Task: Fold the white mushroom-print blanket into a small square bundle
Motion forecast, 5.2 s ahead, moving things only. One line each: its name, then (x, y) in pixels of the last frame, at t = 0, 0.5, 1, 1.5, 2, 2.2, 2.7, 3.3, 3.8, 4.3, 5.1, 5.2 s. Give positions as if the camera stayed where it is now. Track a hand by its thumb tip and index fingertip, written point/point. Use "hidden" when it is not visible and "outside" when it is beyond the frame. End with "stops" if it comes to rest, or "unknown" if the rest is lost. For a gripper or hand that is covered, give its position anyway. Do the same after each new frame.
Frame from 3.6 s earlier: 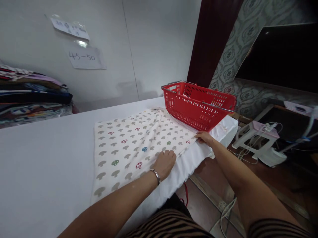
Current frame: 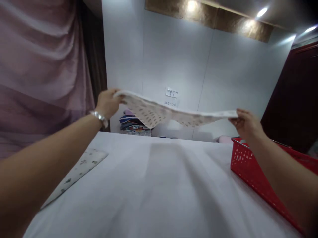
white mushroom-print blanket: (169, 114) (166, 162) (164, 187) (164, 186) (166, 186) (166, 186) (164, 180) (165, 180) (164, 181) (163, 184) (166, 183) (167, 184)
left hand: (124, 95)/(123, 94) (120, 186)/(124, 183) outside/(92, 232) outside/(110, 220) (161, 175)/(160, 166) (161, 170)/(158, 161) stops
right hand: (236, 114)/(238, 110) (220, 187)/(219, 186) outside outside (227, 210)/(220, 200) (207, 170)/(202, 169) (193, 155)/(194, 156) (191, 158)/(189, 158) (193, 155)/(194, 156) (193, 153)/(193, 153) (194, 151)/(195, 154) (194, 151)/(195, 154)

